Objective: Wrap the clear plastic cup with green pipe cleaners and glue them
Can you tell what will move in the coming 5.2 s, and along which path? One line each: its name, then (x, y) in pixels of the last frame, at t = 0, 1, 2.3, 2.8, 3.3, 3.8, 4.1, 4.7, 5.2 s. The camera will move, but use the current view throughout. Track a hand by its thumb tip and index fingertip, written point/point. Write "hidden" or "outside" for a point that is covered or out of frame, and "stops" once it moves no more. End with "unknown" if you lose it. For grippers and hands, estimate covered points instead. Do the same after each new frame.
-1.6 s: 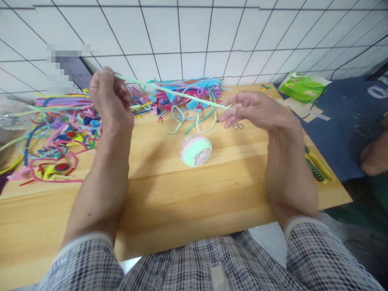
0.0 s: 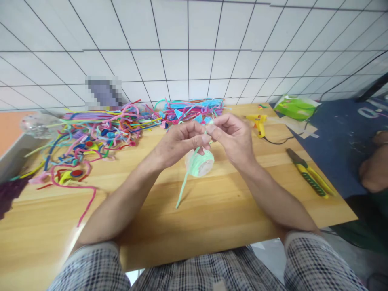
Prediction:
light green pipe cleaner: (189, 166) (159, 177) (174, 163) (164, 171) (192, 115) (193, 117) (195, 120) (136, 166) (141, 160)
yellow and green pliers: (308, 172) (308, 172) (303, 167) (265, 153) (211, 126) (206, 127) (207, 130) (207, 133) (210, 134)
left hand: (217, 138)/(206, 141) (210, 138)/(200, 139) (199, 126)/(194, 128) (193, 128)/(192, 130) (193, 120)/(190, 132) (193, 121)/(188, 137) (193, 123)/(190, 138) (194, 126)/(195, 138) (197, 128)/(191, 142)
right hand: (205, 125)/(211, 129) (204, 129)/(201, 124) (295, 171)/(306, 171) (266, 161)/(255, 167) (213, 148)/(210, 149) (211, 150)/(213, 150) (212, 149)/(211, 147) (213, 150)/(214, 150) (213, 148)/(213, 142)

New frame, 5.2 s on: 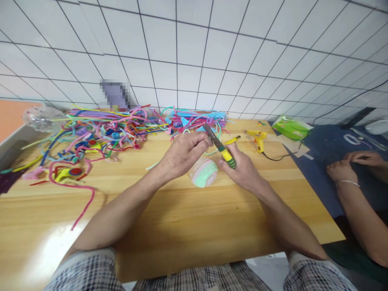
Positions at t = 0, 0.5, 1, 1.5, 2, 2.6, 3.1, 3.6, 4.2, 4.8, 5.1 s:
light green pipe cleaner: (153, 166) (190, 170) (155, 164) hidden hidden (187, 178) (162, 161) (189, 181) (194, 194) (192, 177) (197, 176)
yellow and green pliers: (221, 148) (225, 151) (222, 148) (221, 148) (220, 149) (228, 149) (223, 148) (222, 150) (234, 135) (277, 179) (293, 185)
left hand: (209, 141)/(201, 153) (217, 150)/(213, 159) (209, 142)/(203, 153) (209, 142)/(207, 149) (208, 143)/(200, 153) (218, 149)/(213, 155) (213, 142)/(210, 148) (217, 145)/(211, 150) (230, 161)/(223, 164) (212, 129)/(210, 141) (211, 128)/(208, 137)
right hand: (218, 159)/(218, 153) (219, 161)/(218, 157) (221, 161)/(221, 162) (220, 162)/(216, 163) (219, 162)/(217, 161) (226, 152)/(223, 145) (216, 158)/(216, 158) (215, 159)/(212, 152) (227, 145)/(231, 147) (276, 185)/(281, 186) (290, 190)/(303, 192)

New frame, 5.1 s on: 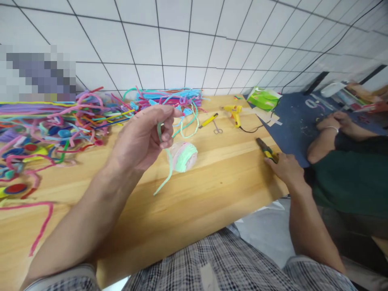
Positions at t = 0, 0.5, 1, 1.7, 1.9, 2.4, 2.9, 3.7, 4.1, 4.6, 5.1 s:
light green pipe cleaner: (170, 162) (168, 159) (172, 207) (183, 108) (184, 105) (184, 99) (192, 97) (208, 82) (208, 81) (202, 109) (187, 124)
left hand: (176, 103)/(174, 115) (172, 100)/(177, 110) (200, 129)/(188, 130) (178, 104)/(170, 112) (168, 97)/(161, 107) (161, 93)/(151, 103) (176, 108)/(170, 113) (190, 164)/(187, 135) (186, 173)/(186, 140) (192, 170)/(187, 141) (169, 138)/(188, 141)
right hand: (265, 157)/(276, 157) (174, 170)/(176, 146) (170, 165)/(186, 159) (198, 111)/(199, 118) (201, 106)/(200, 112) (205, 96)/(209, 103) (187, 100)/(188, 117) (186, 103)/(191, 113) (186, 106)/(193, 115) (197, 131)/(202, 139) (198, 157)/(199, 132)

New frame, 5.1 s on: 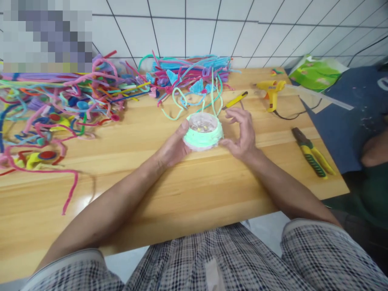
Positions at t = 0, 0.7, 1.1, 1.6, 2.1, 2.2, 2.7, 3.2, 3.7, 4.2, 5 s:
yellow hot glue gun: (272, 91) (272, 91) (272, 91) (272, 91) (272, 91) (272, 91) (272, 91) (272, 89) (260, 104) (253, 118) (241, 122)
left hand: (189, 117)/(208, 122) (208, 149)/(193, 110) (209, 148)/(193, 110) (208, 148)/(194, 112) (206, 142)/(193, 110) (204, 140)/(194, 113) (205, 145)/(199, 117) (206, 145)/(200, 115) stops
right hand: (220, 143)/(223, 112) (214, 147)/(212, 119) (208, 140)/(210, 118) (207, 141)/(211, 123) (208, 138)/(209, 125) (206, 139)/(210, 125) (265, 98)/(262, 108) (262, 98)/(267, 96) (248, 115)/(247, 111) (230, 129)/(241, 121) (223, 130)/(234, 123)

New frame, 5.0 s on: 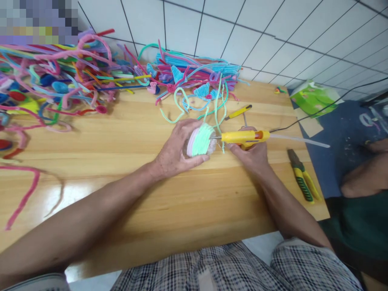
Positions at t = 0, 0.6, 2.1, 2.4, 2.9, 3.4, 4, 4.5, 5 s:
right hand: (224, 142)/(236, 137) (226, 141)/(226, 140) (234, 142)/(236, 143) stops

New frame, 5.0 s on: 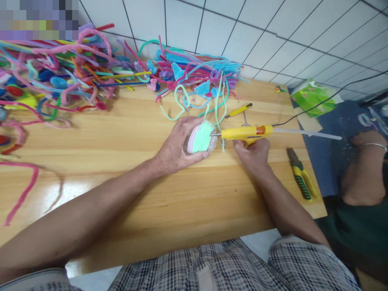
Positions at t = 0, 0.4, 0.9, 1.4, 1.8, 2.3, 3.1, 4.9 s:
light green pipe cleaner: (216, 109) (216, 109) (216, 109) (216, 109) (216, 109) (216, 109) (233, 104) (232, 66)
clear plastic cup wrapped in green and pink: (200, 138) (200, 138) (200, 138) (202, 138) (201, 138) (199, 138) (199, 139) (197, 160)
yellow hot glue gun: (247, 133) (246, 132) (252, 129) (285, 113) (278, 114) (282, 121) stops
left hand: (207, 156)/(205, 121) (207, 156)/(205, 121) (207, 156)/(205, 122) (207, 154)/(205, 122) (205, 154)/(204, 122) (203, 151)/(203, 122) (207, 151)/(203, 122) (200, 146)/(198, 145)
right hand: (235, 140)/(236, 143) (235, 140)/(236, 143) (235, 135)/(240, 140) (272, 123)/(276, 118) (268, 123)/(272, 118) (255, 135)/(261, 129) (228, 137)/(230, 133) unknown

